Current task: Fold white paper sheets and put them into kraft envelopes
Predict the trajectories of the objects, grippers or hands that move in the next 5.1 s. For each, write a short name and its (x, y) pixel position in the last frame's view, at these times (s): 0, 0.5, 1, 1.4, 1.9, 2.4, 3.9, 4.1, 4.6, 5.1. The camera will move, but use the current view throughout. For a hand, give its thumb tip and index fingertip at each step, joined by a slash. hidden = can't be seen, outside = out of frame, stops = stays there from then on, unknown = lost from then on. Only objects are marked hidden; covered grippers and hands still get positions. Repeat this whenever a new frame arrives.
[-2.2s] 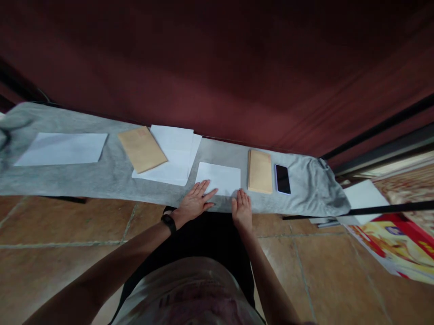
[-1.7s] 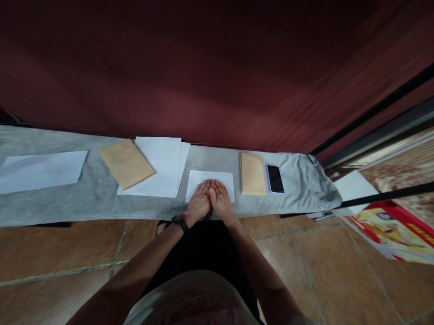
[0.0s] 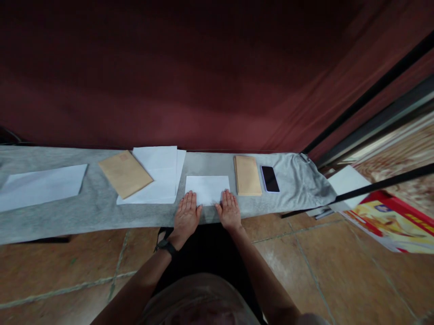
folded white paper sheet: (207, 190) (207, 190) (207, 190) (207, 190) (207, 190) (207, 190) (206, 189) (208, 182) (214, 182) (211, 189)
left hand: (200, 207)/(195, 194) (202, 212)/(200, 197) (202, 214)/(199, 199) (205, 207)/(204, 194) (203, 199)/(199, 188) (208, 193)/(207, 182) (192, 190)/(193, 183) (198, 183)/(196, 177) (203, 192)/(201, 185) (193, 195)/(190, 179)
right hand: (217, 205)/(223, 193) (220, 207)/(225, 196) (217, 211)/(224, 198) (217, 203)/(220, 193) (213, 201)/(221, 189) (210, 192)/(213, 183) (214, 191)/(216, 180) (198, 207)/(203, 187) (228, 186)/(222, 179) (224, 201)/(217, 209)

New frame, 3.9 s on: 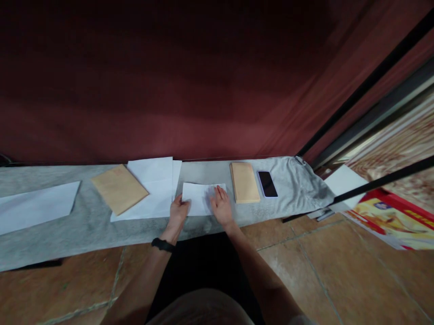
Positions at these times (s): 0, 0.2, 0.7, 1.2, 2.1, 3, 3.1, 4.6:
folded white paper sheet: (203, 200) (204, 192) (211, 191) (209, 199) stops
left hand: (189, 201)/(190, 194) (194, 194)/(192, 188) (200, 203)/(198, 196) (191, 206)/(187, 190) (199, 208)/(192, 196) (206, 200)/(202, 188) (204, 201)/(203, 189) (203, 206)/(197, 193)
right hand: (211, 200)/(213, 189) (195, 219)/(200, 198) (225, 195)/(218, 188) (222, 211)/(215, 219) (211, 208)/(218, 194) (212, 202)/(216, 193) (206, 199)/(208, 190) (213, 194)/(220, 185)

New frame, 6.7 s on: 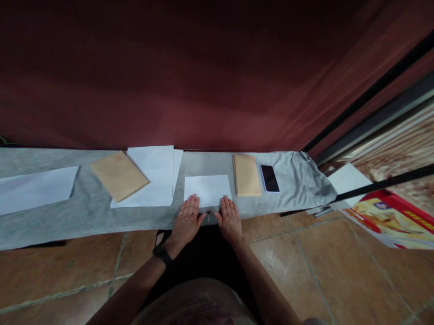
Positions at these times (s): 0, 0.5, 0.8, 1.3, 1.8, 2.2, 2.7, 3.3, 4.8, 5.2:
left hand: (203, 216)/(199, 200) (207, 195)/(207, 184) (204, 190)/(203, 179) (200, 189)/(193, 177) (205, 207)/(207, 195) (199, 212)/(198, 197) (202, 216)/(200, 200) (219, 199)/(220, 189) (197, 200)/(191, 187) (194, 209)/(187, 196)
right hand: (216, 214)/(222, 200) (207, 190)/(208, 182) (206, 187)/(210, 178) (211, 186)/(220, 176) (207, 195)/(209, 184) (213, 207)/(221, 194) (221, 214)/(228, 200) (220, 213)/(228, 200) (216, 203)/(225, 190) (224, 212)/(234, 200)

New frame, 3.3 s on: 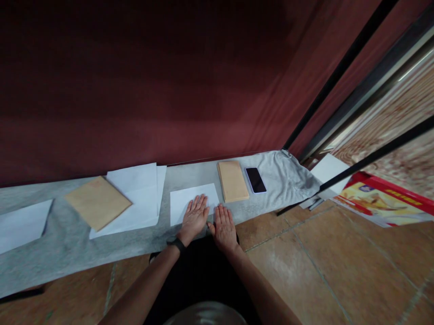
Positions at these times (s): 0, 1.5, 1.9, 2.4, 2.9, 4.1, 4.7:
left hand: (207, 210)/(207, 199) (184, 215)/(177, 203) (181, 224)/(173, 212) (198, 233)/(195, 217) (198, 237)/(195, 219) (197, 232)/(194, 217) (202, 208)/(200, 196)
right hand: (209, 224)/(216, 208) (204, 214)/(212, 199) (213, 222)/(222, 207) (205, 230)/(209, 214) (200, 224)/(200, 213) (198, 220)/(195, 210) (201, 225)/(197, 219)

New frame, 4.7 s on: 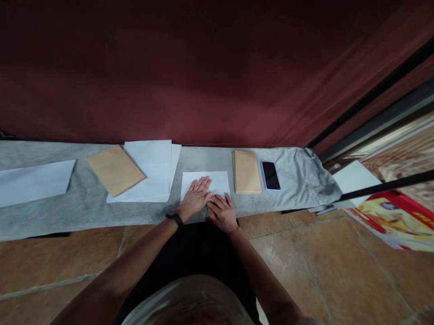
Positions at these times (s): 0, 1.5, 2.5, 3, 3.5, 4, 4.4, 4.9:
left hand: (212, 194)/(211, 182) (213, 216)/(217, 201) (203, 217)/(201, 199) (192, 217)/(187, 199) (206, 193)/(206, 181) (202, 186)/(200, 175) (197, 185)/(191, 174) (195, 185)/(188, 174)
right hand: (209, 210)/(205, 204) (217, 205)/(213, 195) (213, 209)/(217, 195) (220, 210)/(225, 197) (207, 190)/(208, 181) (206, 184)/(210, 175) (210, 183)/(220, 174) (213, 185)/(223, 176)

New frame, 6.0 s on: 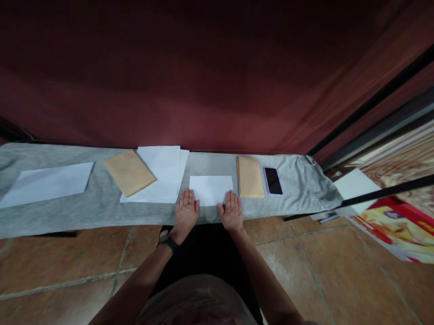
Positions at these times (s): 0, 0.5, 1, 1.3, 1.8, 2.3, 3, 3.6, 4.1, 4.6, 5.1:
folded white paper sheet: (211, 190) (211, 190) (205, 171) (215, 181) (213, 198) (214, 194) stops
left hand: (197, 202)/(192, 190) (195, 197)/(191, 191) (193, 179)/(193, 180) (203, 202)/(210, 198) (198, 213)/(206, 204) (200, 202)/(199, 199) (201, 197)/(198, 188) (203, 196)/(202, 189) (211, 203)/(208, 190) (214, 201)/(212, 190) (214, 198)/(213, 186)
right hand: (220, 205)/(228, 193) (222, 207)/(230, 196) (229, 203)/(233, 193) (231, 201)/(236, 190) (230, 212)/(222, 202) (230, 201)/(226, 204) (230, 202)/(231, 193) (213, 202)/(216, 191) (220, 202)/(224, 190) (217, 207)/(218, 196) (219, 200)/(222, 192)

